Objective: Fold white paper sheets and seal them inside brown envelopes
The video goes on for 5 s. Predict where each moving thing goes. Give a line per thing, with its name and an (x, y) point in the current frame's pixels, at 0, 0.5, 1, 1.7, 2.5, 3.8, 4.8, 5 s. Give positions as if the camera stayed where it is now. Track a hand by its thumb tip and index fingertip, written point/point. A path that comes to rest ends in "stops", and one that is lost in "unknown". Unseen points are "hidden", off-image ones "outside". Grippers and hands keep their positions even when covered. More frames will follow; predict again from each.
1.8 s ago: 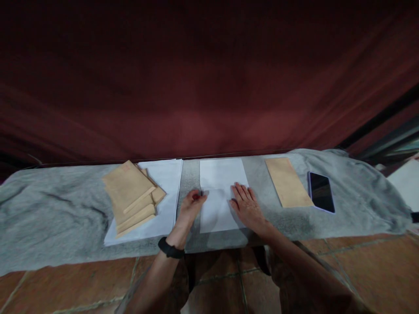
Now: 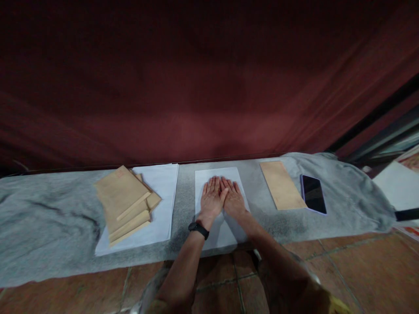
left hand: (225, 190)/(219, 179) (210, 187)/(203, 177) (203, 184)/(195, 174) (214, 180)/(212, 171) (204, 181)/(196, 173) (210, 204)/(203, 191) (225, 234)/(227, 213) (232, 242)/(229, 217)
right hand: (223, 195)/(219, 182) (229, 186)/(232, 176) (235, 181)/(240, 173) (218, 178)/(221, 170) (235, 178)/(240, 170) (235, 204)/(238, 189) (224, 232)/(225, 210) (228, 231)/(227, 210)

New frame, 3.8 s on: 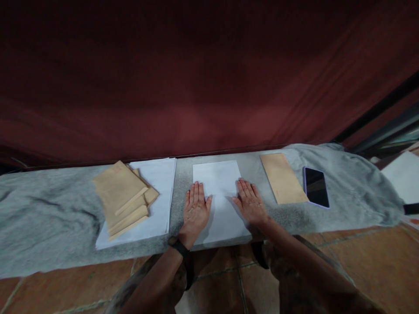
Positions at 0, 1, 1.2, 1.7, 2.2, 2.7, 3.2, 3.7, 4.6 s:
left hand: (208, 198)/(201, 185) (223, 228)/(225, 208) (230, 235)/(227, 212) (226, 240)/(227, 217) (222, 234)/(227, 219) (226, 229)/(235, 213) (225, 229)/(225, 208) (217, 224)/(213, 202) (219, 211)/(218, 192)
right hand: (234, 198)/(237, 183) (223, 226)/(223, 205) (226, 225)/(226, 205) (231, 220)/(230, 200) (229, 222)/(227, 203) (225, 222)/(225, 202) (222, 222)/(221, 204) (231, 214)/(234, 195) (227, 207)/(226, 190)

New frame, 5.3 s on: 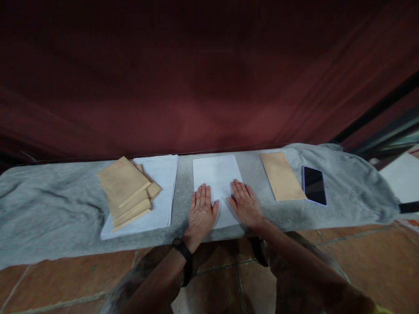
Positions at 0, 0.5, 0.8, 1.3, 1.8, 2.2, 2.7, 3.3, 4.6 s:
left hand: (215, 202)/(209, 188) (209, 201)/(199, 187) (207, 197)/(200, 184) (219, 196)/(221, 183) (213, 191)/(210, 179) (204, 187)/(198, 177) (217, 181)/(216, 171) (208, 172)/(205, 163) (190, 214)/(203, 193)
right hand: (229, 199)/(232, 184) (237, 195)/(242, 180) (240, 190)/(244, 175) (218, 193)/(218, 180) (225, 188)/(227, 175) (233, 185)/(237, 172) (222, 178)/(222, 169) (220, 172)/(222, 163) (250, 199)/(239, 181)

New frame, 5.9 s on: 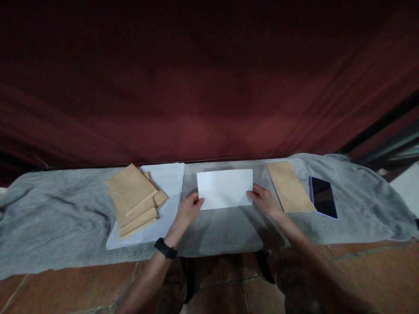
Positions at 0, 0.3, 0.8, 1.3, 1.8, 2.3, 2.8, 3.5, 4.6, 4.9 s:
left hand: (203, 200)/(203, 203) (203, 200)/(201, 190) (202, 202)/(200, 191) (229, 213)/(229, 193) (215, 203)/(208, 189) (206, 203)/(199, 191) (227, 199)/(227, 184) (212, 190)/(206, 179) (222, 189)/(222, 178) (219, 188)/(214, 178)
right hand: (248, 193)/(246, 192) (249, 195)/(248, 181) (250, 196)/(245, 188) (219, 212)/(219, 194) (233, 207)/(238, 190) (239, 205)/(247, 190) (223, 197)/(223, 185) (232, 189)/(237, 177) (222, 185)/(223, 177) (226, 186)/(229, 176)

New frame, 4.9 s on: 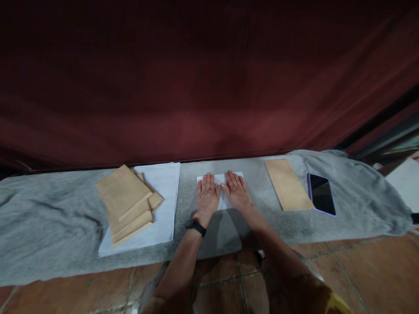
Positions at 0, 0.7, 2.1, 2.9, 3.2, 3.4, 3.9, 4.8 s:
left hand: (217, 187)/(211, 177) (211, 187)/(201, 178) (215, 200)/(209, 187) (219, 195)/(216, 181) (220, 192)/(220, 179) (217, 188)/(213, 177) (210, 188)/(203, 178) (204, 188)/(201, 184)
right hand: (223, 185)/(226, 175) (236, 185)/(241, 174) (231, 200)/(235, 185) (228, 192)/(229, 179) (222, 189)/(222, 179) (222, 188)/(224, 177) (230, 186)/(235, 174) (238, 186)/(244, 174)

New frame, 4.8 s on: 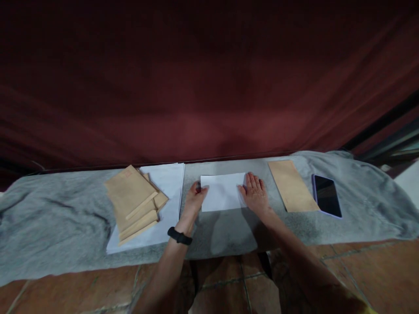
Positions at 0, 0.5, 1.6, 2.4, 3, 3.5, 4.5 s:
left hand: (207, 188)/(205, 184) (208, 180)/(208, 179) (205, 189)/(197, 173) (229, 201)/(226, 187) (223, 204)/(217, 189) (214, 202)/(207, 189) (221, 191)/(215, 180)
right hand: (241, 186)/(248, 175) (226, 199)/(222, 183) (253, 197)/(254, 181) (236, 197)/(232, 185) (235, 202)/(236, 187) (243, 198)/(247, 185) (227, 189)/(228, 178)

